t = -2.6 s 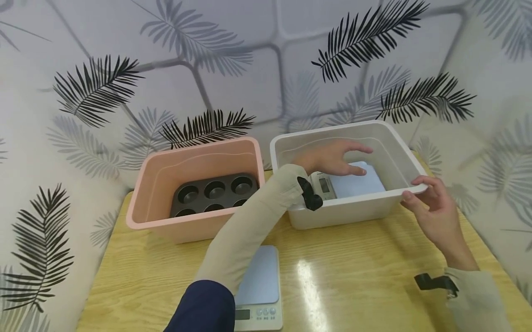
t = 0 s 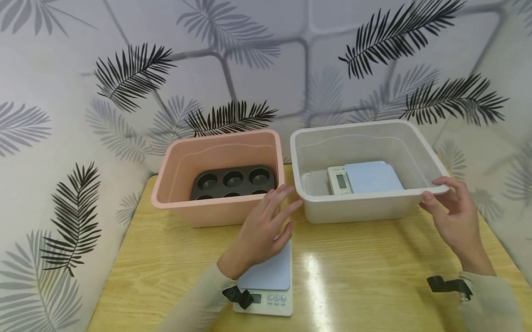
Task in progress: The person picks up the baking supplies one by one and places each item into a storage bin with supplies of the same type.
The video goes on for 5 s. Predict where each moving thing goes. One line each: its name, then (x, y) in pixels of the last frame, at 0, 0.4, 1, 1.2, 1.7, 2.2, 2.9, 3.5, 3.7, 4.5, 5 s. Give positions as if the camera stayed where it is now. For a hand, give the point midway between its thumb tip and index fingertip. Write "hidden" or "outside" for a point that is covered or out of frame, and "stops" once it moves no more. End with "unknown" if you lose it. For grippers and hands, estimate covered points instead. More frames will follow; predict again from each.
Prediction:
white digital kitchen scale with pale blue platform: (264, 276) (264, 276) (264, 276) (264, 276) (264, 276) (264, 273) (269, 285) (270, 287) (272, 287) (270, 274) (277, 268)
left hand: (295, 209) (286, 220) (265, 231) (260, 235) (254, 236) (253, 236) (253, 240) (253, 241) (255, 241) (249, 229) (254, 220)

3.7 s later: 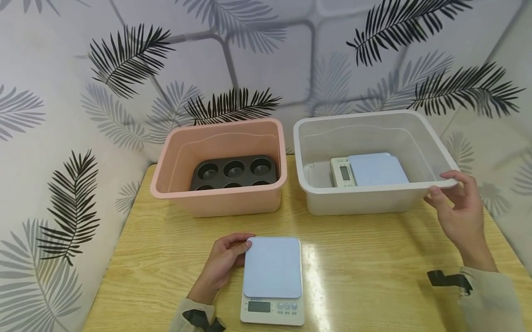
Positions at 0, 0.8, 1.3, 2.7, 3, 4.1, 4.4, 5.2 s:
white digital kitchen scale with pale blue platform: (273, 279) (271, 267) (278, 262) (307, 211) (316, 193) (345, 169) (352, 164) (365, 155)
left hand: (255, 234) (250, 221) (255, 212) (279, 157) (287, 139) (334, 112) (345, 109) (369, 113)

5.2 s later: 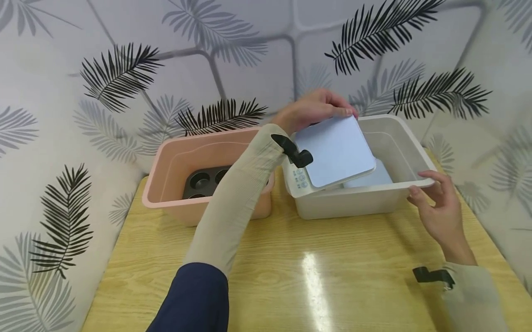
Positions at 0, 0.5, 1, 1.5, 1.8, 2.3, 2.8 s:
white digital kitchen scale with pale blue platform: (328, 155) (340, 147) (355, 162) (353, 165) (328, 171) stops
left hand: (349, 118) (358, 116) (379, 140) (383, 147) (386, 146) (360, 152) (335, 154)

